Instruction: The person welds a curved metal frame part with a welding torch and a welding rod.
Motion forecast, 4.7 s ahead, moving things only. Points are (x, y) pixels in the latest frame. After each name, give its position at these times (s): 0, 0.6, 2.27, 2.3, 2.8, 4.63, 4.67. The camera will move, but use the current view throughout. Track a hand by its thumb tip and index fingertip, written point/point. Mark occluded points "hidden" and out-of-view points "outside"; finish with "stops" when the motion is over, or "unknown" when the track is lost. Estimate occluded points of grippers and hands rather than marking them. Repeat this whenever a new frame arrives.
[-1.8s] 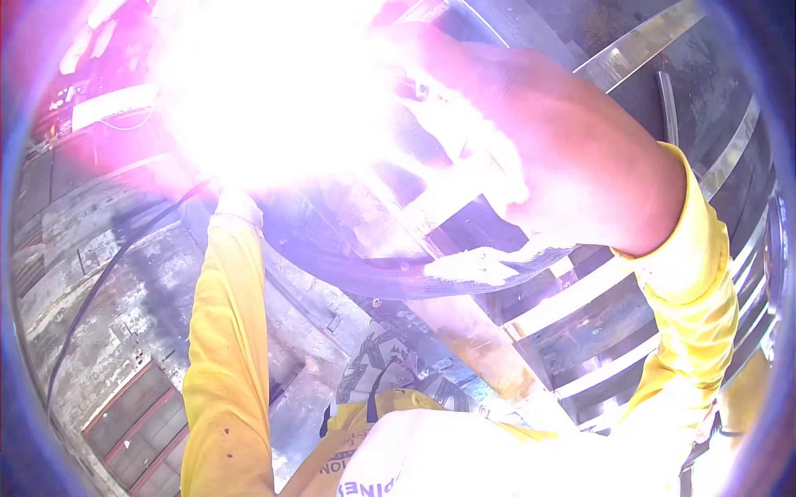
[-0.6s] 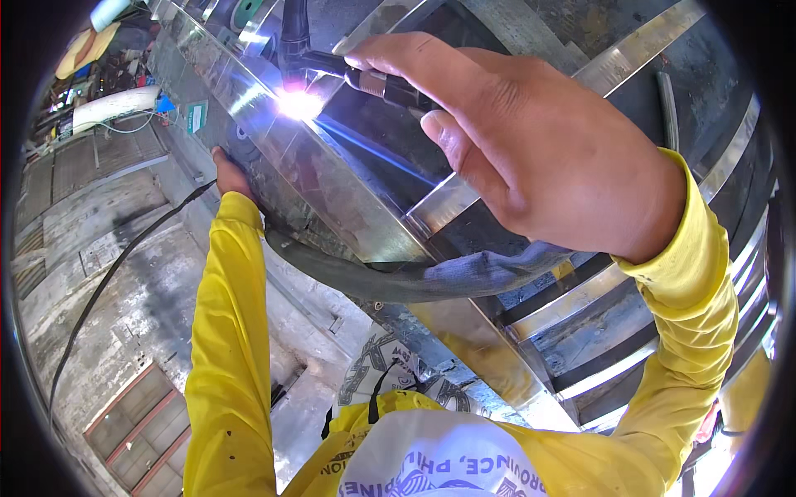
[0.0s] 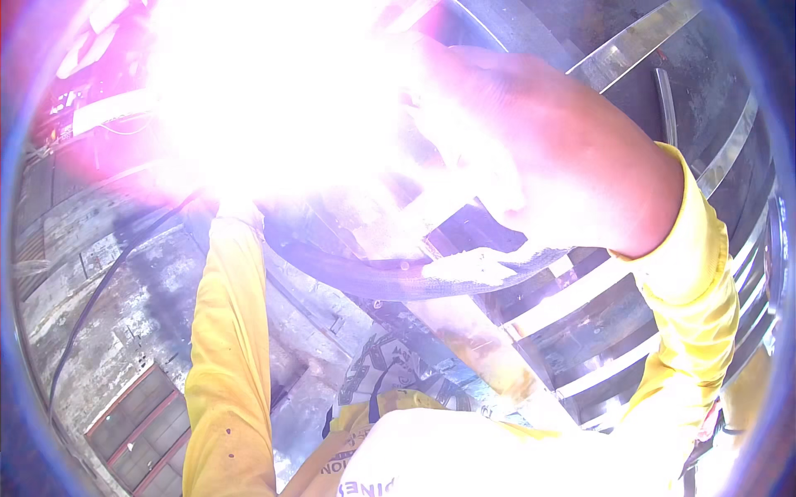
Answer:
right hand: (453, 144)/(356, 76) (465, 140)/(368, 64) (447, 143)/(364, 88) (448, 148)/(366, 94) (450, 153)/(385, 91) (464, 152)/(381, 92) (466, 159)/(381, 101)

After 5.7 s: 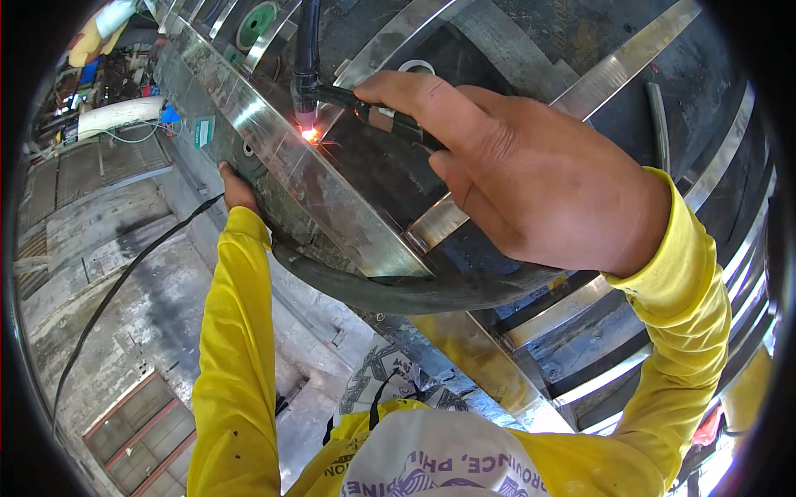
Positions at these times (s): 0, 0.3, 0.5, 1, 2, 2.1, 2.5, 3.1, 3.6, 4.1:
black TIG welding torch with hose: (379, 118) (388, 121) (369, 117) (372, 117) (370, 120) (369, 119) (374, 119) (396, 74) (402, 77) (391, 69)
left hand: (219, 165)/(241, 164) (228, 161)/(255, 161) (211, 163)/(239, 162) (211, 162)/(238, 160) (207, 164)/(236, 167) (206, 163)/(232, 169) (212, 164)/(244, 153) (250, 276)/(252, 261) (238, 278)/(262, 245) unknown
right hand: (455, 163)/(377, 98) (457, 165)/(383, 99) (451, 167)/(371, 100) (449, 183)/(380, 100) (437, 188)/(365, 110) (442, 189)/(382, 100) (450, 187)/(386, 100) (465, 130)/(396, 40) (468, 116)/(406, 39) (447, 107)/(399, 18)

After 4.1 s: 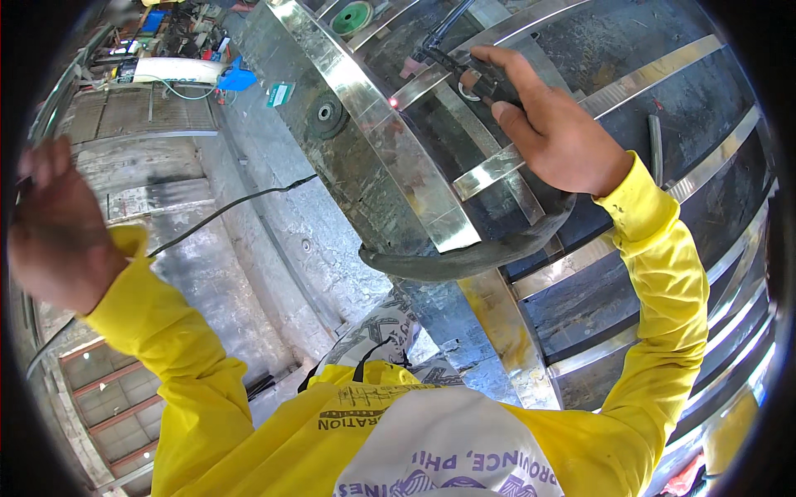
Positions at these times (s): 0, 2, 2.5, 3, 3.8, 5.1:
black TIG welding torch with hose: (470, 78) (474, 76) (491, 79) hidden (490, 43) (470, 67)
thin metal welding rod: hidden hidden hidden hidden (486, 267) (478, 223)

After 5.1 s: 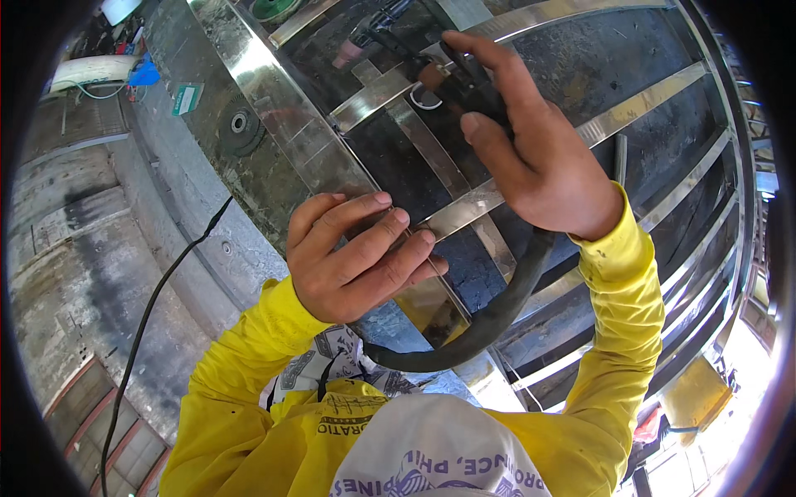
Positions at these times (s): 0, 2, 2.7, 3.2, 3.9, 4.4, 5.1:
black TIG welding torch with hose: (433, 77) (413, 132) (412, 130) stops
left hand: (419, 260)/(427, 240) (405, 265)/(411, 232) (403, 263)/(409, 231) (408, 264)/(416, 225) (399, 259)/(408, 223) stops
right hand: (477, 124)/(449, 47) (488, 186)/(421, 114) (478, 187)/(415, 114) (468, 191)/(407, 114) (470, 184)/(411, 116) (472, 187)/(411, 113) (475, 184)/(417, 113)

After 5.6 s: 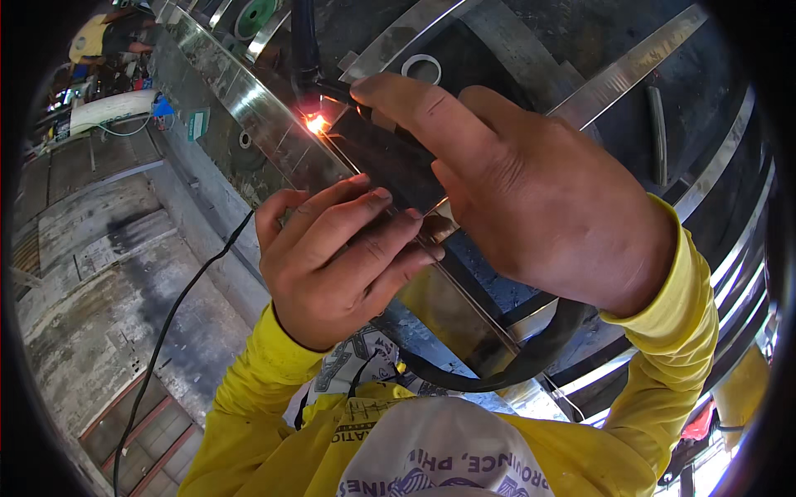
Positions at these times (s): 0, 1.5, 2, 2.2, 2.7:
right hand: (474, 179)/(376, 98) (467, 178)/(369, 98) (457, 179)/(359, 100) (469, 176)/(370, 98) (457, 174)/(357, 103)

